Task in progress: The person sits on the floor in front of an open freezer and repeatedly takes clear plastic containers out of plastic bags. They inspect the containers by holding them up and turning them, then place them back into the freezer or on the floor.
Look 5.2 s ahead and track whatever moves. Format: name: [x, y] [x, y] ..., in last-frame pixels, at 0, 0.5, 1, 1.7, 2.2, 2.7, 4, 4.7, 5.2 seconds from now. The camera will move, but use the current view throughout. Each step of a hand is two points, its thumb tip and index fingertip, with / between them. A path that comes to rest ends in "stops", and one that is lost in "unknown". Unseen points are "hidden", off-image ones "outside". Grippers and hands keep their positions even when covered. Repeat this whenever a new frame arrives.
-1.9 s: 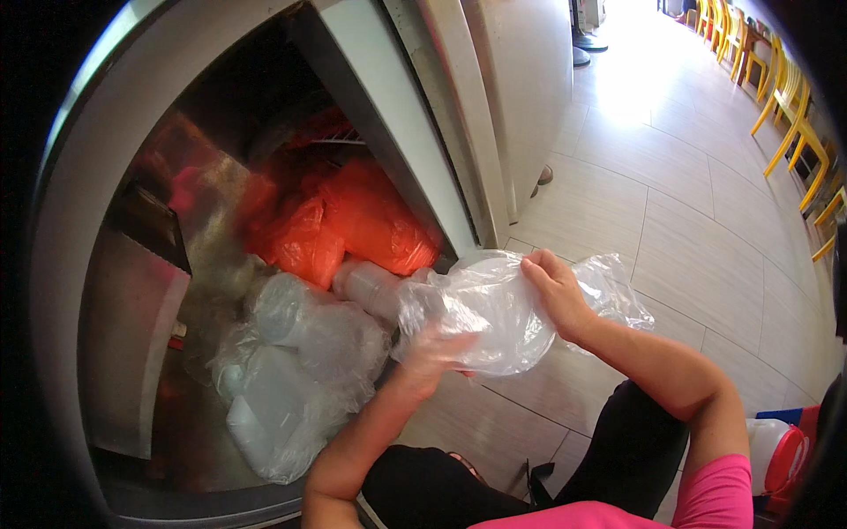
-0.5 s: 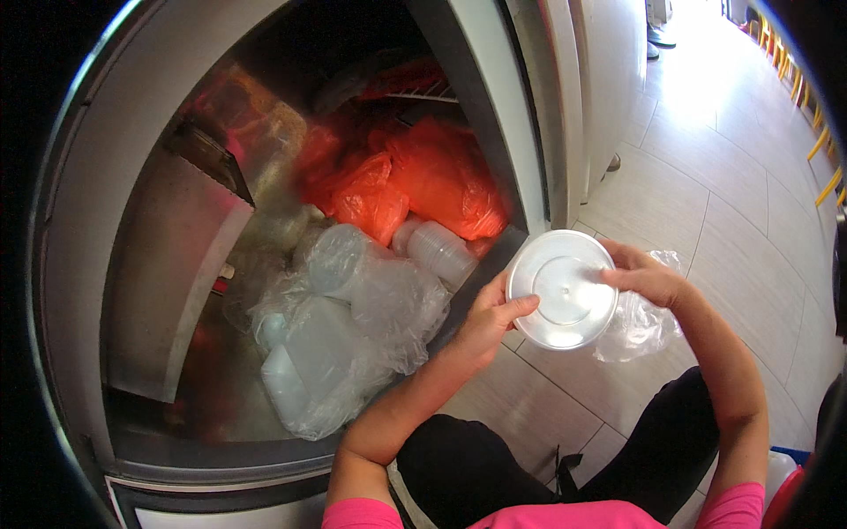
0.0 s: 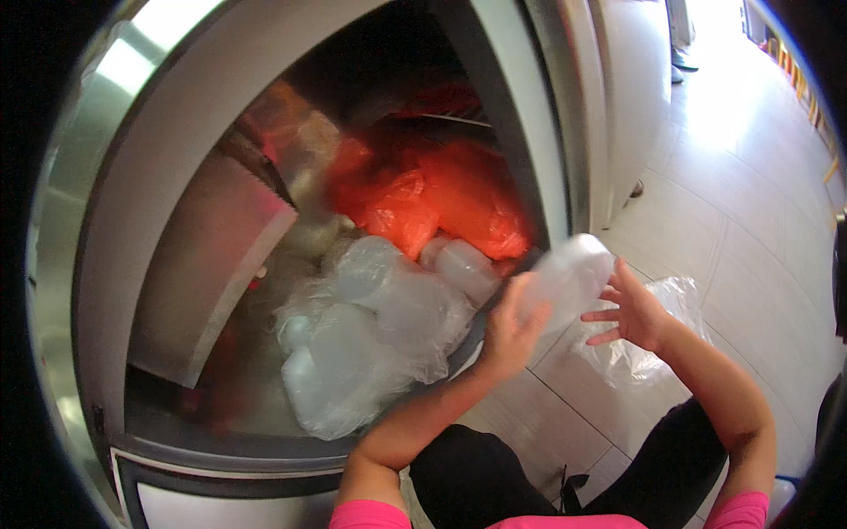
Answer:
stack of translucent round lids: [566, 284] [590, 299] [574, 326] [568, 327] [573, 315] [568, 336] [563, 331] [559, 328] [580, 323]
left hand: [542, 303]/[540, 277] [459, 280]/[451, 248] [380, 283]/[347, 246] [352, 271]/[328, 252] [304, 308]/[297, 303] [316, 316]/[316, 307] [353, 284]/[357, 281] [484, 347]/[487, 339] [286, 296]/[284, 298]
right hand: [619, 257]/[591, 279] [618, 286]/[617, 257] [593, 312]/[590, 276] [593, 314]/[587, 278] [601, 309]/[594, 273] [595, 314]/[590, 291] [590, 318]/[589, 283] [591, 311]/[587, 279] [613, 300]/[606, 277]

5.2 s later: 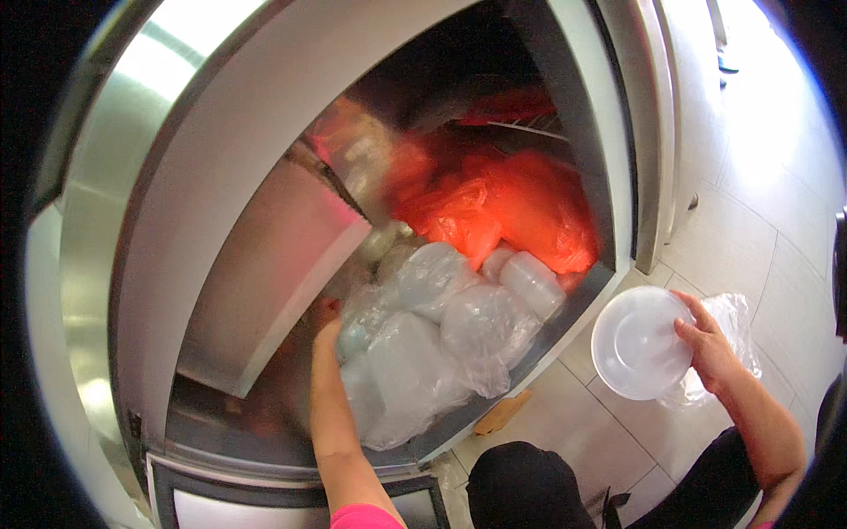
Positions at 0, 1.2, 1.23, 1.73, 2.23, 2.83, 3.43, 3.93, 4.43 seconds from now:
stack of translucent round lids: [643, 343] [632, 370] [633, 368] [709, 305] [727, 265] [710, 294] [720, 296] [718, 286] [711, 308]
single clear round lid: hidden hidden hidden [354, 291] [658, 377] [676, 354] [707, 308] [712, 279] [636, 382]
left hand: [340, 302]/[338, 303] [314, 298]/[308, 295] [308, 297]/[303, 295] [321, 300]/[325, 298] [639, 412]/[652, 405] [680, 372]/[682, 353] [712, 341]/[709, 338] [712, 298]/[711, 300] [619, 374]/[618, 373]
right hand: [676, 320]/[670, 296] [667, 345]/[658, 331] [668, 342]/[659, 328] [738, 303]/[734, 287] [732, 290]/[745, 269] [714, 310]/[711, 282] [728, 280]/[704, 288] [719, 277]/[705, 275] [718, 303]/[722, 296]

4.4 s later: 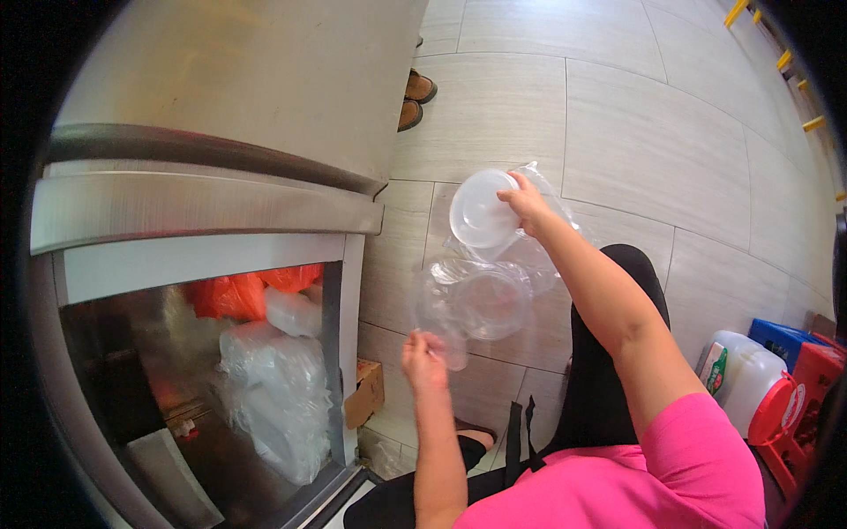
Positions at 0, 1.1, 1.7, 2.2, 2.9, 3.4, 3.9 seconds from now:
single clear round lid: [441, 325] [477, 303] [383, 362] [376, 340] [367, 289] [366, 292] [356, 312]
clear round plastic bowl: [492, 303] [488, 307] [380, 365] [371, 344] [349, 304] [352, 304] [345, 324]
left hand: [416, 332]/[416, 330] [454, 314]/[445, 309] [326, 361]/[321, 342] [322, 340]/[317, 333] [314, 312]/[325, 280] [304, 307]/[324, 276] [284, 313]/[315, 281]
right hand: [498, 193]/[506, 175] [497, 286]/[491, 267] [410, 352]/[376, 298] [399, 311]/[384, 281] [398, 266]/[396, 231] [394, 279]/[397, 238] [375, 302]/[384, 248]

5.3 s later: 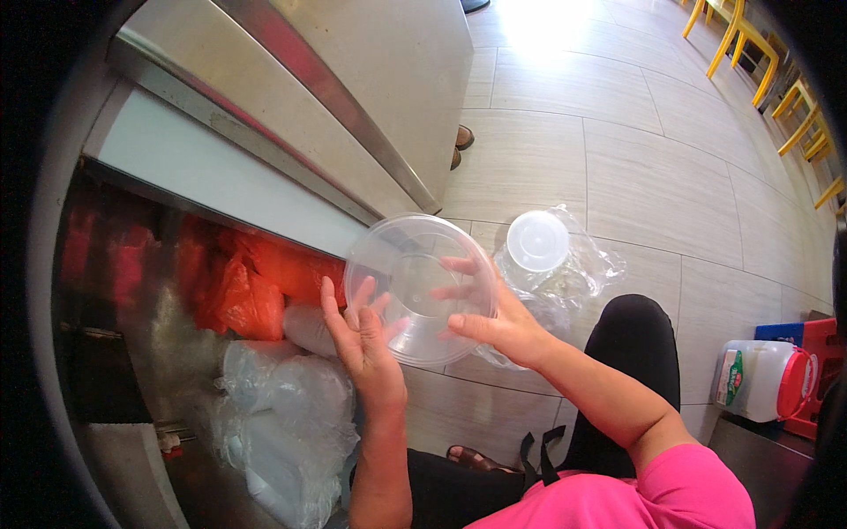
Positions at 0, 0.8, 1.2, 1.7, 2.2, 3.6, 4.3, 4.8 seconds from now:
single clear round lid: [420, 290] [431, 311] [431, 311] [430, 308] [443, 263] [445, 308] stops
clear round plastic bowl: [421, 291] [431, 311] [431, 312] [430, 308] [444, 267] [445, 309] stops
left hand: [361, 307]/[345, 277] [356, 305]/[360, 300] [358, 310]/[357, 298] [360, 308]/[353, 288] [439, 336]/[379, 261] [368, 293]/[389, 277] [360, 301]/[386, 285] [367, 300]/[388, 279]
right hand: [453, 317]/[463, 238] [466, 297]/[453, 252] [466, 296]/[451, 254] [466, 291]/[452, 254] [491, 257]/[480, 221] [477, 258]/[468, 252] [479, 257]/[458, 256] [481, 251]/[450, 250]

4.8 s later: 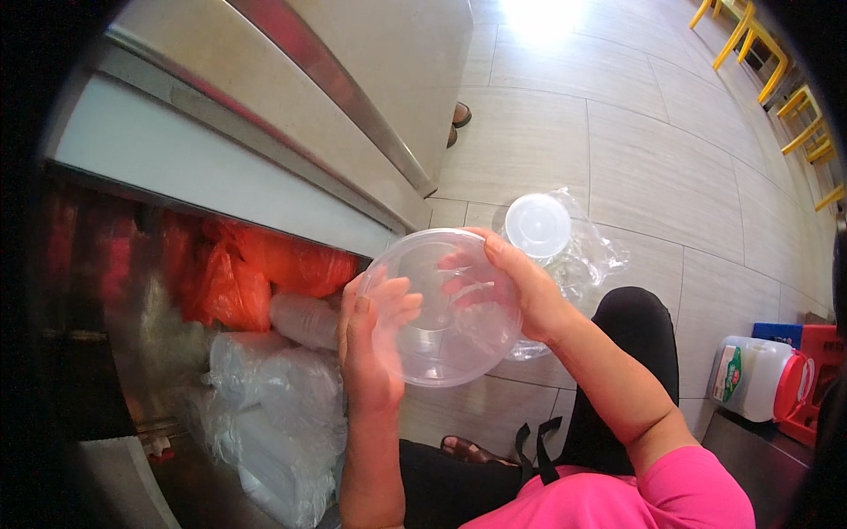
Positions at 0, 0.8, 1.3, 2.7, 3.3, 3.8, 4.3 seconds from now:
single clear round lid: [441, 307] [444, 330] [441, 273] [459, 288] [457, 278] stops
clear round plastic bowl: [441, 308] [444, 330] [442, 275] [459, 289] [457, 279] stops
left hand: [356, 295]/[379, 269] [362, 281]/[389, 285] [374, 282]/[383, 249] [394, 281]/[400, 275] [393, 295]/[392, 291] [393, 294]/[386, 283] [377, 289]/[381, 296]
right hand: [485, 240]/[448, 237] [465, 254]/[441, 263] [505, 212]/[461, 218] [495, 212]/[467, 231] [509, 204]/[476, 220] stops

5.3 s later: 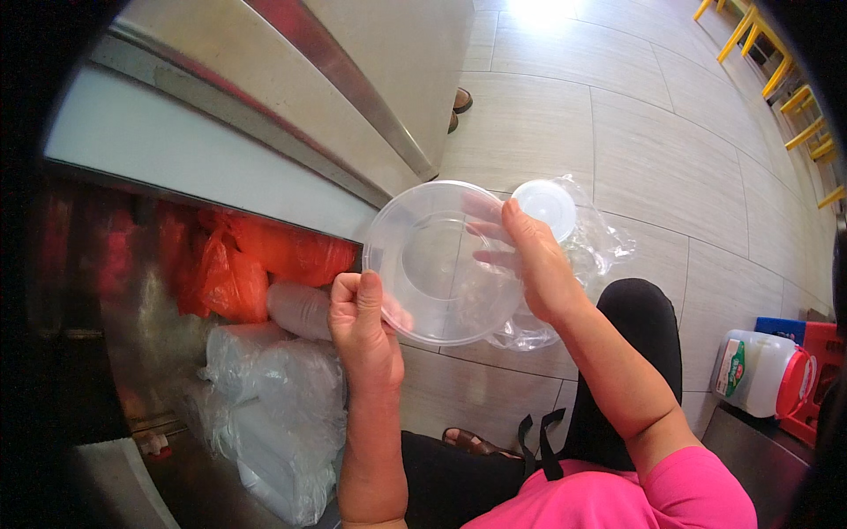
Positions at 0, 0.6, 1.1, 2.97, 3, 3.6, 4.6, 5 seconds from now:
single clear round lid: [443, 262] [442, 269] [440, 268] [428, 295] [430, 295] [429, 289] [446, 283] [434, 262]
clear round plastic bowl: [443, 263] [442, 269] [440, 268] [428, 295] [430, 295] [429, 289] [446, 283] [434, 263]
left hand: [365, 271]/[371, 292] [368, 277]/[363, 283] [370, 276]/[365, 288] [323, 268]/[368, 250] [327, 269]/[370, 252] [342, 269]/[369, 248] [352, 272]/[383, 244] [347, 267]/[370, 241]
right hand: [511, 195]/[471, 207] [500, 210]/[468, 208] [502, 209]/[468, 210] [457, 288]/[439, 229] [458, 286]/[440, 229] [464, 244]/[446, 221] [484, 241]/[456, 207] [480, 240]/[463, 202]

